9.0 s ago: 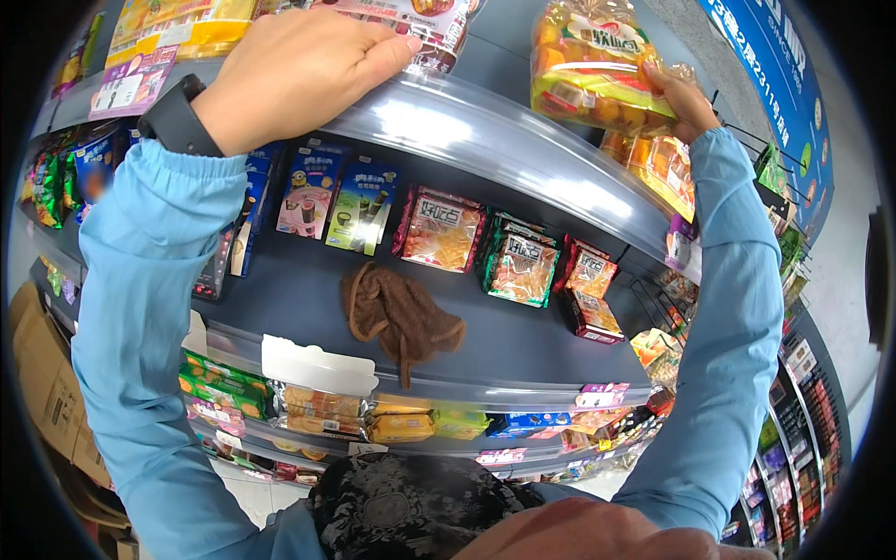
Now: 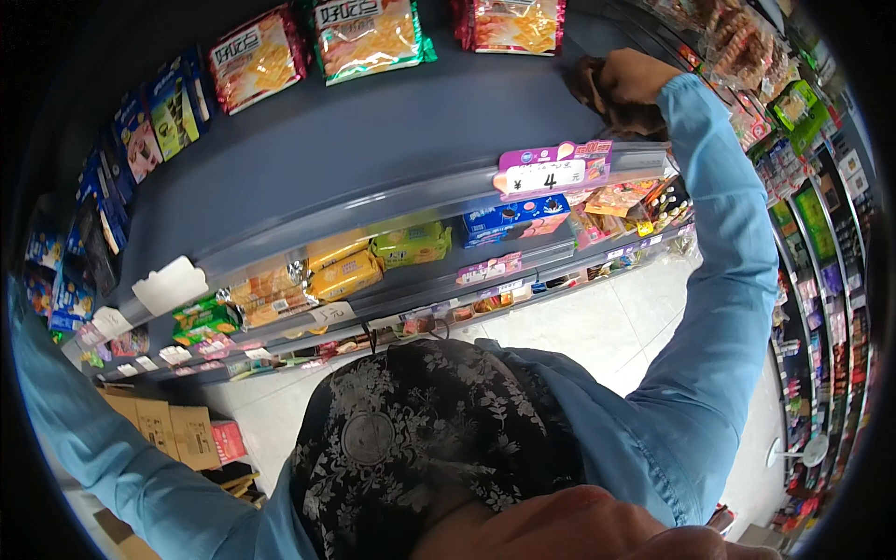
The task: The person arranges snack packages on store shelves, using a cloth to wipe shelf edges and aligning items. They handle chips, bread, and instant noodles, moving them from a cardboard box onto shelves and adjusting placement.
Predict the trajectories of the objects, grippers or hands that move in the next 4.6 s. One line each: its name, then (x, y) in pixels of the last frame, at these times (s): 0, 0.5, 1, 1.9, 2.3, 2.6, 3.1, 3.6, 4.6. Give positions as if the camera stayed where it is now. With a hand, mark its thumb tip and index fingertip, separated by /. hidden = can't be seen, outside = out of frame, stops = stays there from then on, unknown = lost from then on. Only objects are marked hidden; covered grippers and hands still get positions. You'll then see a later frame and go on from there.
brown cloth: (605, 95) (540, 95) (432, 109) (232, 166) (211, 187) (212, 190) (207, 197) (215, 191) (181, 205)
right hand: (620, 95)/(607, 90) (557, 99)/(550, 106) (442, 123)/(423, 118) (219, 186)/(209, 167) (202, 211)/(194, 193) (201, 214)/(198, 192) (195, 221)/(193, 202) (198, 215)/(200, 194) unknown

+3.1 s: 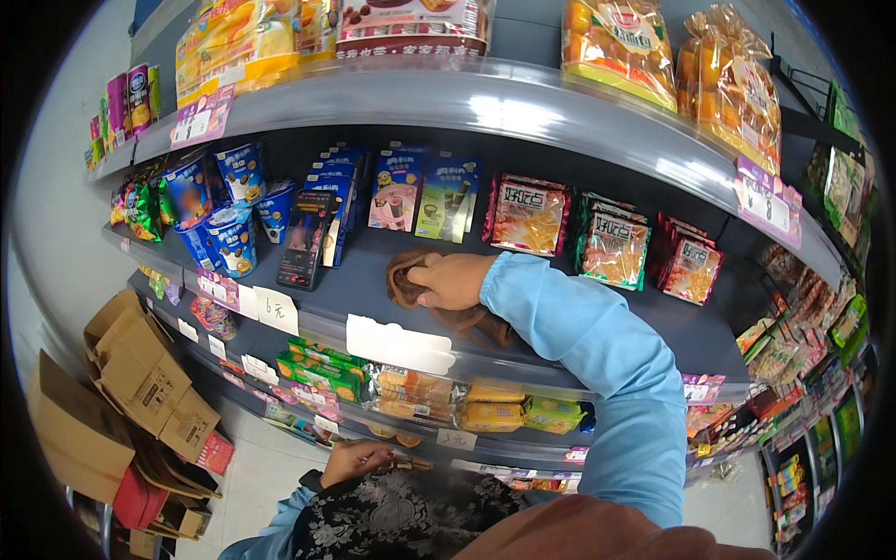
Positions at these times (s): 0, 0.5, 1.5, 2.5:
bag of bread rolls: (619, 49) (619, 49) (593, 39) (541, 20)
chocolate pie multipack: (413, 25) (413, 25) (403, 30) (427, 12)
left hand: (384, 452)/(386, 445) (354, 426)/(360, 420) (362, 24)/outside (389, 45)/(391, 38)
right hand: (421, 302)/(418, 283) (430, 301)/(430, 283) outside/(587, 10) outside

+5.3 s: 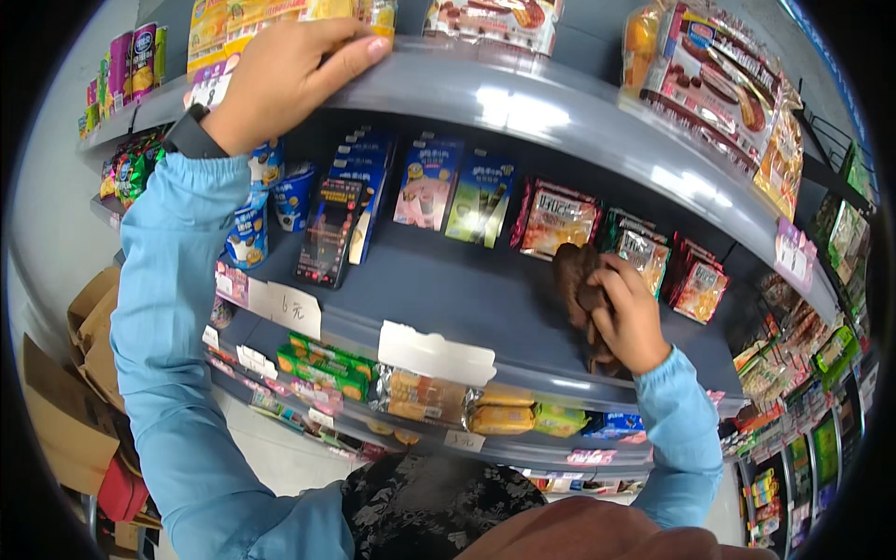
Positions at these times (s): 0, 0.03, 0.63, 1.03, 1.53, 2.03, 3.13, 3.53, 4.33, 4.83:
brown cloth: (585, 301) (588, 295) (668, 55) (599, 83) (476, 35) (476, 35) (476, 35) (476, 35) (470, 45) (534, 69)
chocolate pie multipack: (493, 20) (493, 20) (493, 20) (493, 20) (512, 13) (516, 7) (737, 73) (736, 47) stops
left hand: (372, 49)/(366, 36) (378, 54)/(367, 39) (416, 117)/(348, 66) (400, 134)/(360, 59) (409, 133)/(370, 54) (414, 126)/(372, 54) (416, 97)/(379, 42) (347, 25)/outside (298, 72)/outside (312, 90)/outside
right hand: (601, 301)/(595, 278) (605, 304)/(601, 280) (701, 45)/outside (603, 90)/(603, 84) outside outside (787, 86)/(777, 94) unknown

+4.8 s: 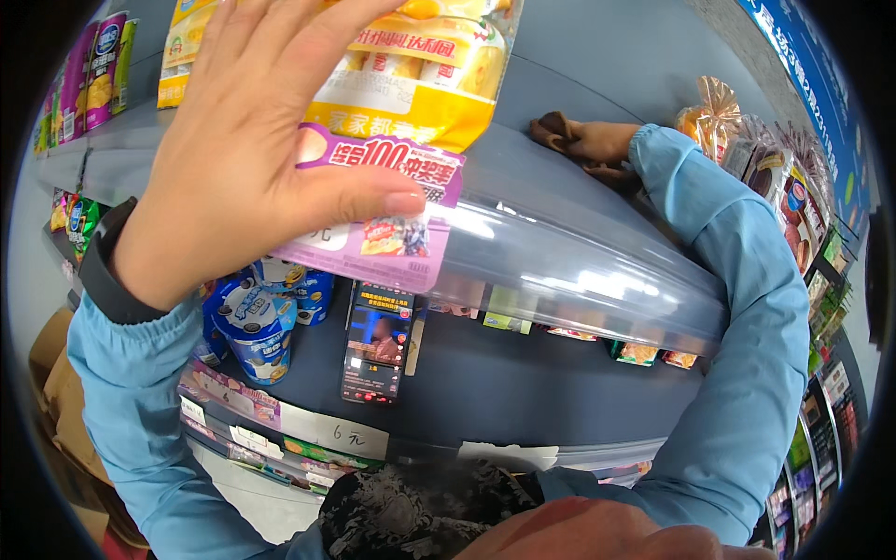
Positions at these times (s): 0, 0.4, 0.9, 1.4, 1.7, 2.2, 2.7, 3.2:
brown cloth: (581, 147) (551, 142) (614, 184) (637, 183) (607, 162) (684, 182) (737, 270) (594, 242)
left hand: (421, 203)/(380, 6) (407, 201)/outside (364, 168)/outside (373, 177)/outside (397, 185)/(366, 4) (369, 156)/outside (338, 137)/outside (384, 133)/outside
right hand: (558, 145)/(546, 132) (531, 139)/(505, 116) (583, 181)/(581, 192) (615, 178)/(607, 149) (594, 165)/(566, 139) (738, 99)/(722, 63) (776, 293)/(783, 275) (658, 260)/(635, 245)

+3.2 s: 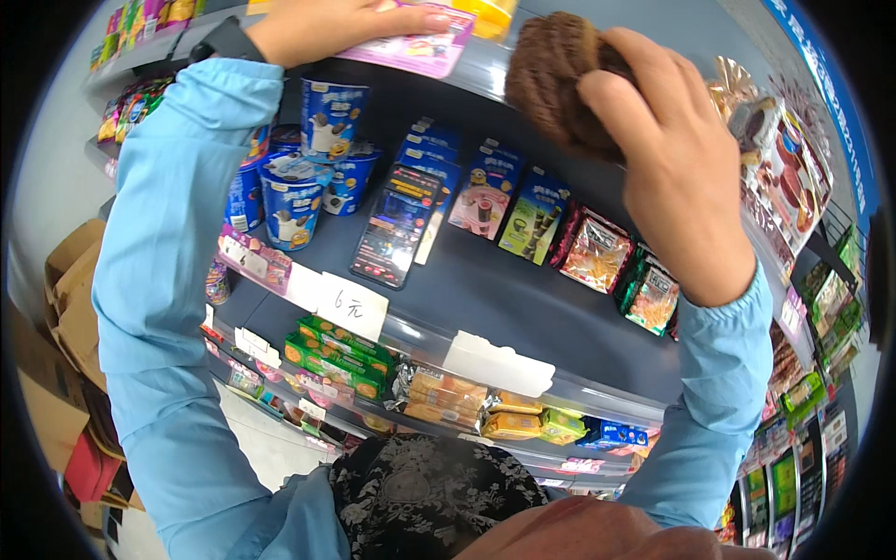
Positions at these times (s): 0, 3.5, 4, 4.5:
brown cloth: (571, 84) (503, 305) (503, 305) (508, 315)
right hand: (632, 116)/(602, 85) (490, 238)/(465, 205) (499, 239)/(489, 218) (493, 309)/(473, 285)

